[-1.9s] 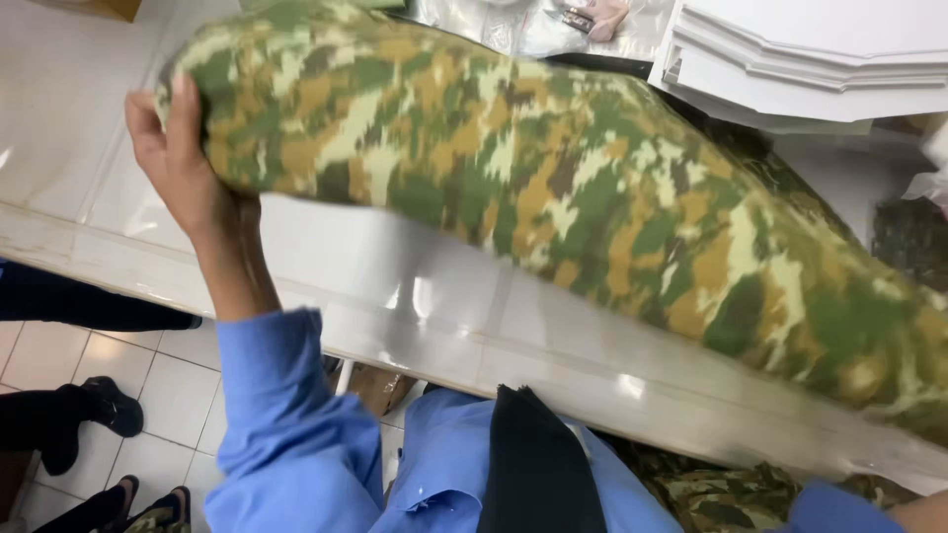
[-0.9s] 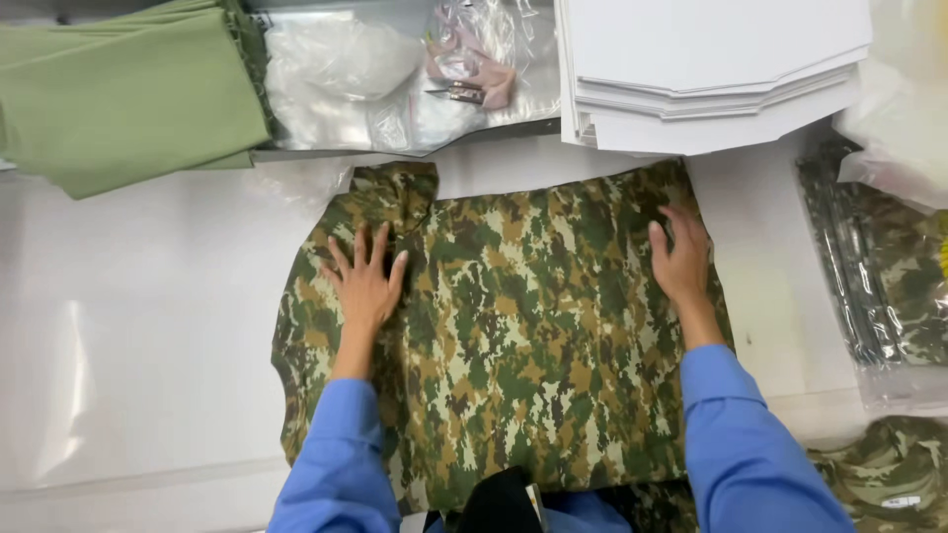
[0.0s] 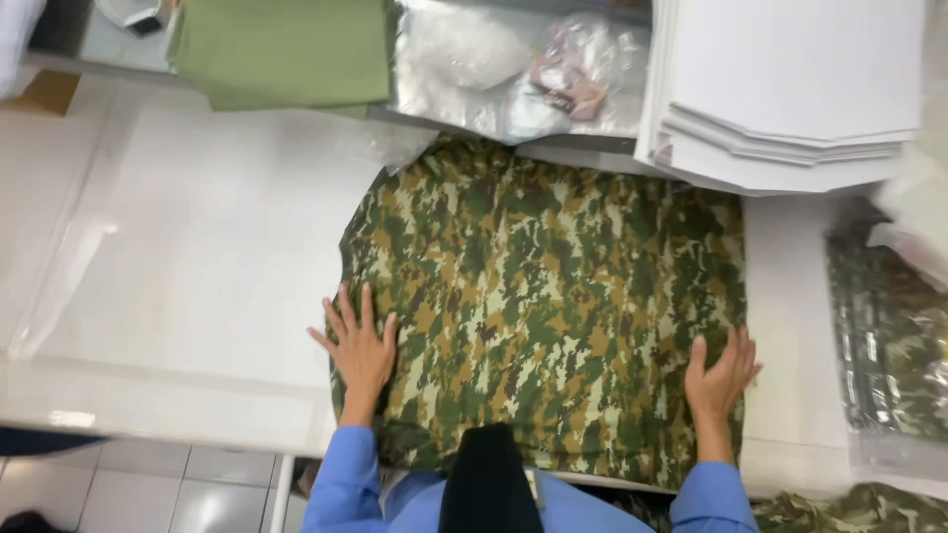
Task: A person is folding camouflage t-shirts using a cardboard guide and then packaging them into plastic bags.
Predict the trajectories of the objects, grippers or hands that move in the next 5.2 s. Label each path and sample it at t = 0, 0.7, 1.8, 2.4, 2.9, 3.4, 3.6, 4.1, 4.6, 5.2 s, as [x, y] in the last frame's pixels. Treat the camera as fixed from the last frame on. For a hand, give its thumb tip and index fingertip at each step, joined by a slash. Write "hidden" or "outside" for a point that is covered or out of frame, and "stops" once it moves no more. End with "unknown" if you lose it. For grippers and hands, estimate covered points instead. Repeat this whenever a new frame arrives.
camouflage t-shirt: [545, 314] [521, 300] [521, 300] [521, 300] [521, 300] [521, 300] [521, 300] [521, 300] [521, 300] [566, 317]
white cardboard guide sheet: [800, 59] [796, 20] [542, 269] [453, 332] [442, 295] [439, 287] stops
left hand: [395, 326]/[368, 295] [350, 377]/[312, 360] [458, 341]/[461, 334] [367, 317]/[363, 303] [333, 339]/[335, 335] [336, 356]/[339, 360] [331, 356]/[332, 360] [331, 357]/[332, 359] [329, 357]/[324, 358] [379, 342]/[371, 344]
right hand: [707, 345]/[736, 329] [769, 162]/[785, 109] [711, 208]/[754, 178] [559, 333]/[563, 319] [544, 308]/[549, 304] [538, 306]/[548, 298] [532, 309]/[542, 302] [530, 307]/[541, 300] [530, 321]/[547, 308] [439, 446]/[440, 444]

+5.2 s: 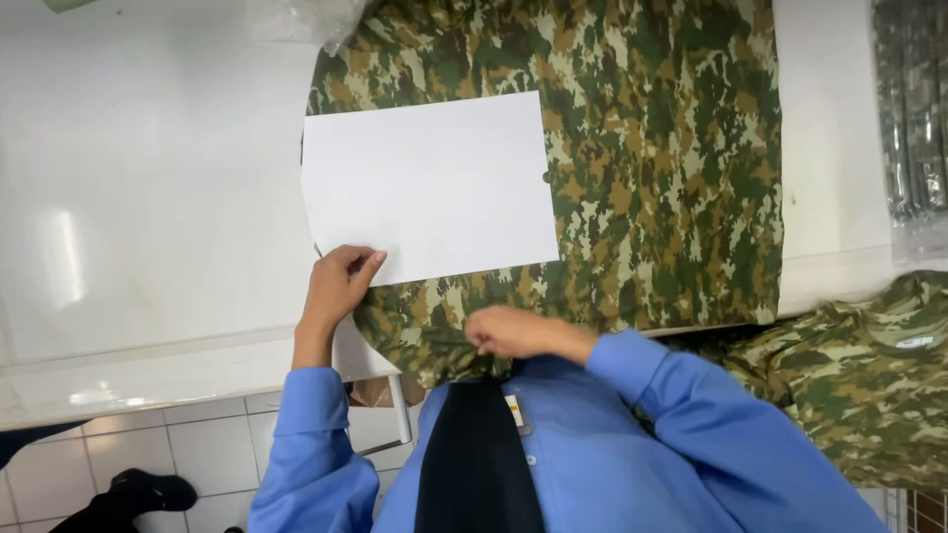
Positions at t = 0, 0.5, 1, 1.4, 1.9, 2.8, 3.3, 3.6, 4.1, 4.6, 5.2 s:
camouflage t-shirt: [592, 178] [586, 144] [582, 144] [589, 146] [579, 126] [556, 198] [511, 212] [511, 204] [519, 185] [468, 197] [443, 198]
white cardboard guide sheet: [430, 188] [297, 194] stops
left hand: [387, 262]/[379, 267] [358, 251]/[359, 263] [345, 252]/[349, 267] [349, 248]/[350, 261] [414, 161]/[391, 144] [362, 270]/[366, 267] [374, 227]/[372, 231] [375, 200]/[377, 202] [378, 206]/[379, 208] [382, 218]/[383, 217] [366, 219]/[368, 218]
right hand: [479, 348]/[479, 345] [714, 288]/[718, 257] [780, 195]/[791, 183] [766, 194]/[777, 214] [754, 120]/[752, 135] [767, 174]/[756, 151] [391, 227]/[387, 216] [397, 230]/[389, 213] [382, 222]/[376, 213] outside outside

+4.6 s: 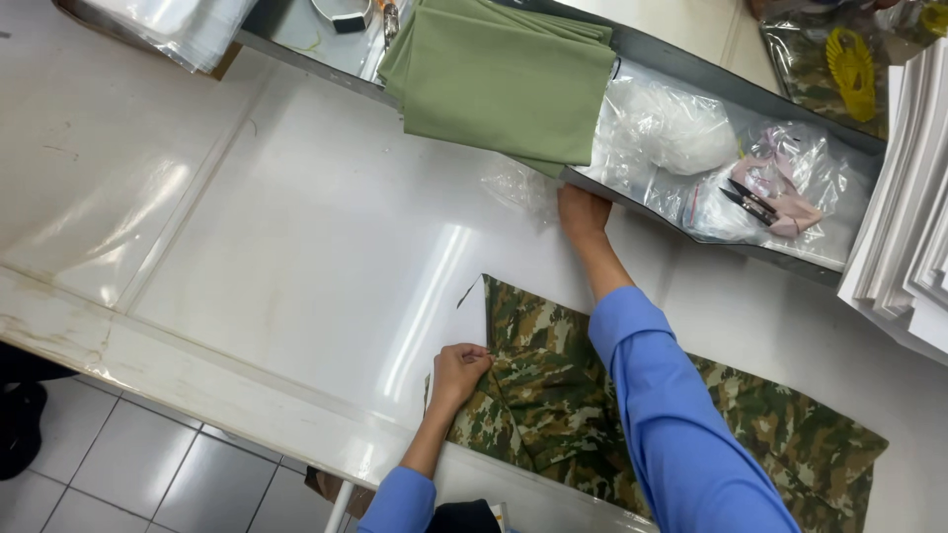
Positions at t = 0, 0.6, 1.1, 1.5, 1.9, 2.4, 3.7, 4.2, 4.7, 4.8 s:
camouflage t-shirt: [600, 407] [586, 404] [606, 374] [585, 397] [576, 389] [666, 431] [638, 444] [626, 434] [765, 501] [764, 500]
small clear plastic clip: hidden hidden [486, 353] [479, 354] [475, 346] [504, 374] stops
left hand: [492, 366]/[491, 363] [486, 366]/[485, 364] [481, 365]/[479, 356] [480, 371]/[464, 350] [478, 363]/[463, 353] [473, 364]/[467, 350] [568, 421]/[569, 421] [582, 438]/[580, 427] [661, 478]/[675, 457] [662, 498]/[675, 461]
right hand: [568, 186]/[574, 193] [568, 196]/[567, 201] [502, 351]/[490, 339] [486, 347]/[486, 353] [484, 340]/[485, 352] [543, 381]/[520, 364] [817, 526]/[818, 521] [818, 523]/[819, 514] outside outside

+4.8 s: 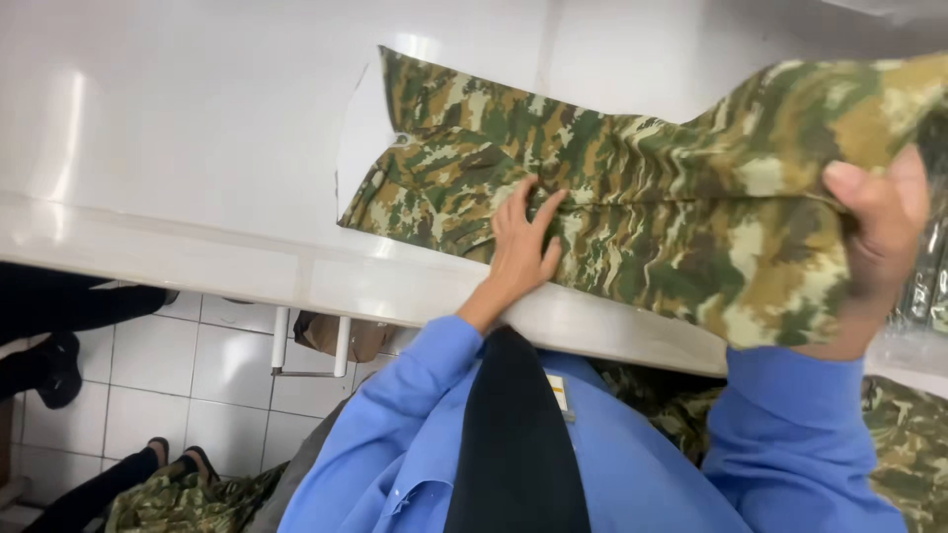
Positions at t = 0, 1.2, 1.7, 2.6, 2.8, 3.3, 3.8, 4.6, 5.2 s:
camouflage t-shirt: [622, 200] [446, 237] [442, 226] [443, 222] [442, 224] [437, 216] [441, 216] [455, 209] [458, 160]
white cardboard guide sheet: [363, 136] [414, 110] hidden hidden hidden hidden hidden hidden hidden
left hand: [555, 245]/[562, 205] [375, 237]/[370, 257] [357, 144]/[357, 146] [344, 133]/[352, 137] [345, 133]/[351, 138] [351, 128]/[343, 142] [352, 127]/[348, 129] [380, 309]/[370, 308] [379, 275]/[380, 282]
right hand: [828, 178]/[828, 130] [533, 178]/[532, 166] [502, 113]/[498, 110] [503, 101]/[512, 109] [499, 94]/[497, 100] [495, 102]/[500, 97] [503, 108]/[523, 93] [515, 302]/[529, 300] [528, 280]/[530, 280]

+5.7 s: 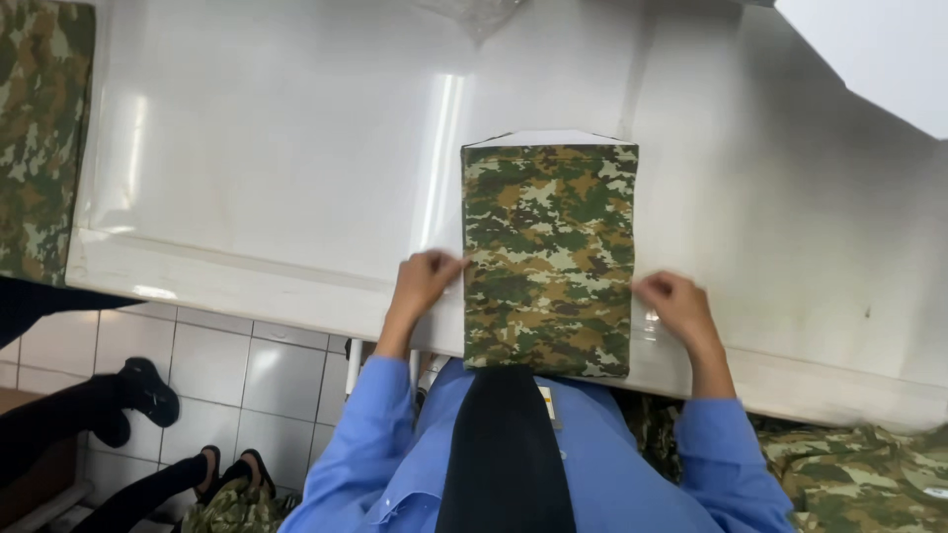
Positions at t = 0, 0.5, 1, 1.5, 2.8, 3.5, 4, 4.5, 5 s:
camouflage t-shirt: [550, 259] [552, 257] [554, 261] [548, 270] [538, 243] [594, 248] [595, 281] [591, 275] [592, 266]
white cardboard guide sheet: [881, 52] outside outside outside stops
left hand: [471, 267]/[457, 277] [481, 169]/[464, 151] [482, 162]/[476, 152] [482, 173]/[481, 159] [449, 163]/[446, 169] [567, 339]/[549, 291] [530, 182]/[528, 182] [532, 157]/[533, 155] [533, 162]/[538, 154]
right hand: [630, 289]/[636, 289] [826, 173]/[805, 139] outside [642, 32]/[640, 50] outside [635, 274]/[646, 236] [673, 253]/[690, 243] [501, 378]/[511, 364] [513, 216]/[525, 224]

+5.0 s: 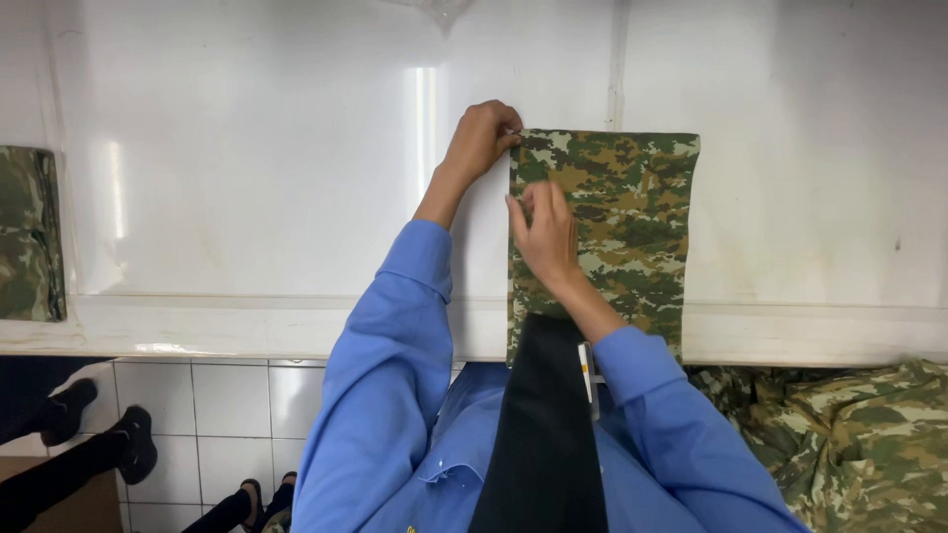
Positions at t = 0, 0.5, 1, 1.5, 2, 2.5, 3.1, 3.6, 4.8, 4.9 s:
camouflage t-shirt: [603, 244] [582, 256] [592, 250] [595, 244] [599, 252] [617, 269] [634, 260] [633, 237] stops
white cardboard guide sheet: hidden [581, 379] [578, 377] [604, 376] [599, 379] [582, 388] hidden hidden hidden hidden
left hand: [523, 145]/[527, 136] [522, 149]/[528, 135] [526, 134]/[538, 130] [516, 124]/[537, 128] [517, 129]/[536, 133] [592, 173]/[592, 133] [689, 258]/[701, 211] [703, 360]/[736, 306] [672, 321]/[689, 286] [674, 306]/[688, 275]
right hand: [512, 206]/[526, 211] [552, 159]/[551, 148] [526, 225]/[533, 216] [518, 341]/[522, 339] [518, 369]/[518, 362] [582, 342]/[606, 309] [655, 352]/[666, 342] outside outside outside

